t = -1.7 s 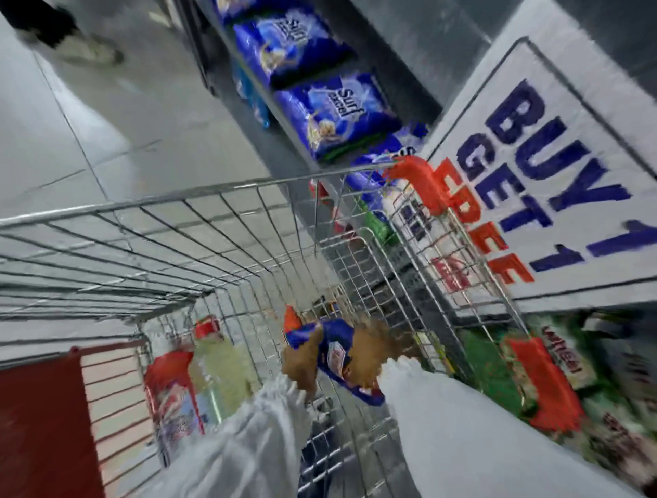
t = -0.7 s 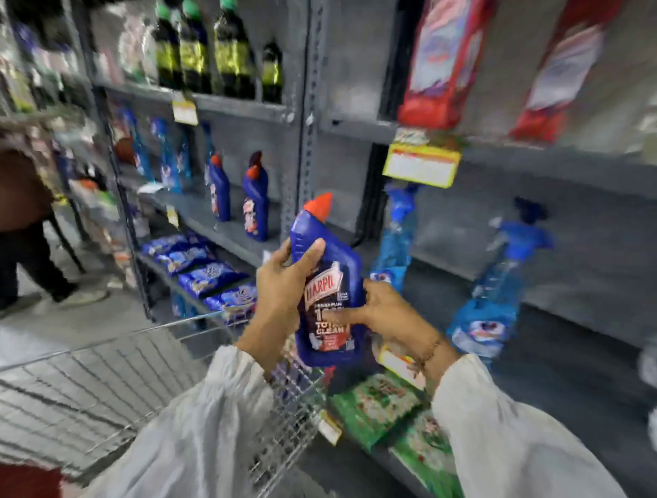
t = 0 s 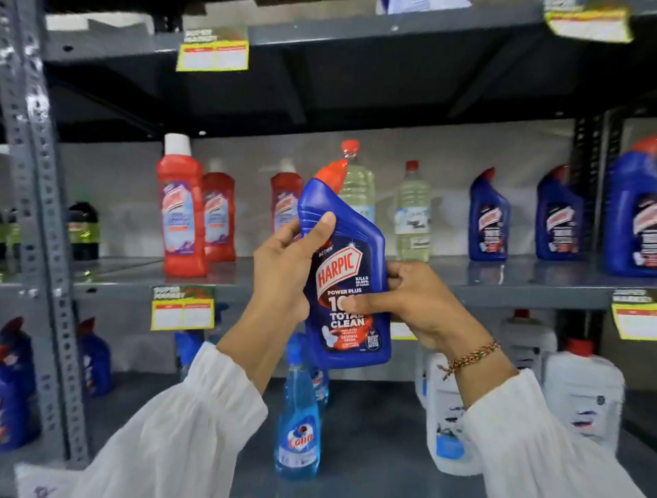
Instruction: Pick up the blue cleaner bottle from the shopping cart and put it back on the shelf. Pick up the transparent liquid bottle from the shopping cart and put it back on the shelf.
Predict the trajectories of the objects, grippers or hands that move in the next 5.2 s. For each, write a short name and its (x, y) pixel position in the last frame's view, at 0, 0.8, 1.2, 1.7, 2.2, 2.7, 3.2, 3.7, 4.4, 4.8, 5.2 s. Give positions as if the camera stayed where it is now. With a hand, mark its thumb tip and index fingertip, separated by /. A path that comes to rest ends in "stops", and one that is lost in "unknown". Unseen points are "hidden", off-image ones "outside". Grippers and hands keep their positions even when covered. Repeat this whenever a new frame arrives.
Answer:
blue Harpic cleaner bottle: (344, 273) (553, 218) stops
transparent liquid bleach bottle: outside outside outside outside outside outside outside outside (239, 309) (347, 237) (434, 205)
left hand: (338, 220)/(333, 219) (556, 182)/(542, 174) (560, 188)/(547, 182) (348, 226)/(356, 225) outside outside outside outside (248, 236)/(250, 241) (367, 178)/(354, 188) (458, 160)/(436, 171)
right hand: (346, 315)/(348, 280) (554, 231)/(556, 217) (560, 236)/(560, 225) (389, 275)/(382, 270) outside outside outside outside (236, 361)/(236, 308) (337, 279)/(341, 238) (428, 231)/(437, 205)

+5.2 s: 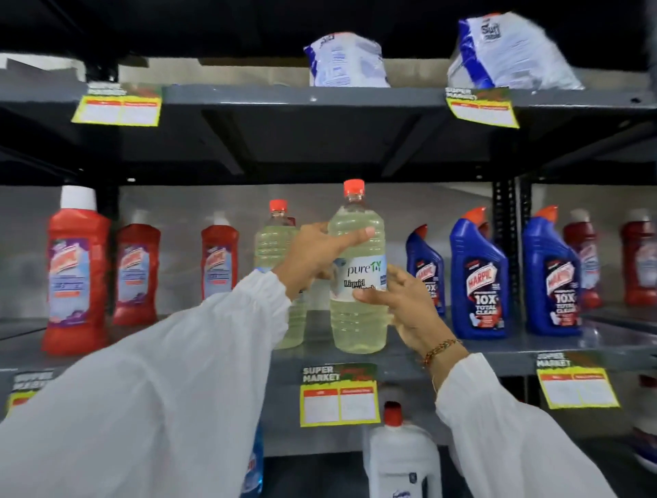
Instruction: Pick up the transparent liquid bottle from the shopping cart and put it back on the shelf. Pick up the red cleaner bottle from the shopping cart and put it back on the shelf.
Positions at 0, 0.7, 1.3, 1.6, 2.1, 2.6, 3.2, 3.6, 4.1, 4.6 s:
transparent liquid bleach bottle: (357, 271) (336, 279) stops
red Harpic cleaner bottle: hidden hidden hidden hidden hidden outside outside outside (169, 273) (190, 275)
left hand: (376, 227)/(357, 236) (273, 258)/(273, 263) unknown
right hand: (352, 298)/(364, 268) (316, 322)/(340, 287) unknown

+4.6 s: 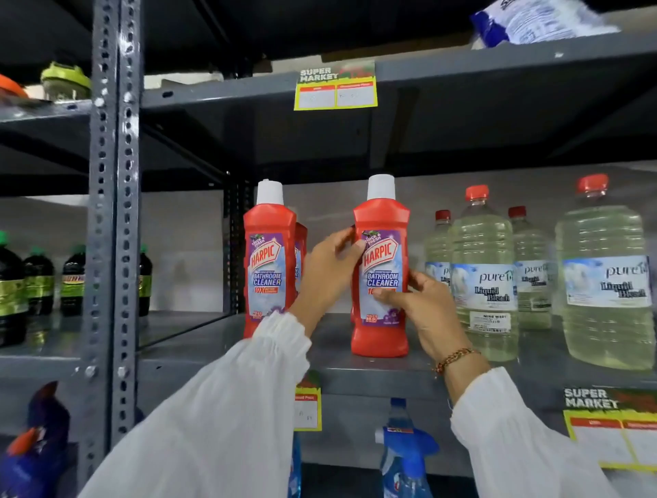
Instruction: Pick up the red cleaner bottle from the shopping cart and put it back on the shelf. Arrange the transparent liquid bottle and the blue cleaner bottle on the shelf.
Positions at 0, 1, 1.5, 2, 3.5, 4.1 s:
left hand: (361, 242)/(357, 233) (302, 317)/(255, 291) (298, 281)/(242, 273) (555, 332)/(472, 297) outside outside
right hand: (371, 293)/(386, 277) (335, 323)/(385, 297) (395, 301)/(421, 274) (576, 319)/(642, 284) outside outside

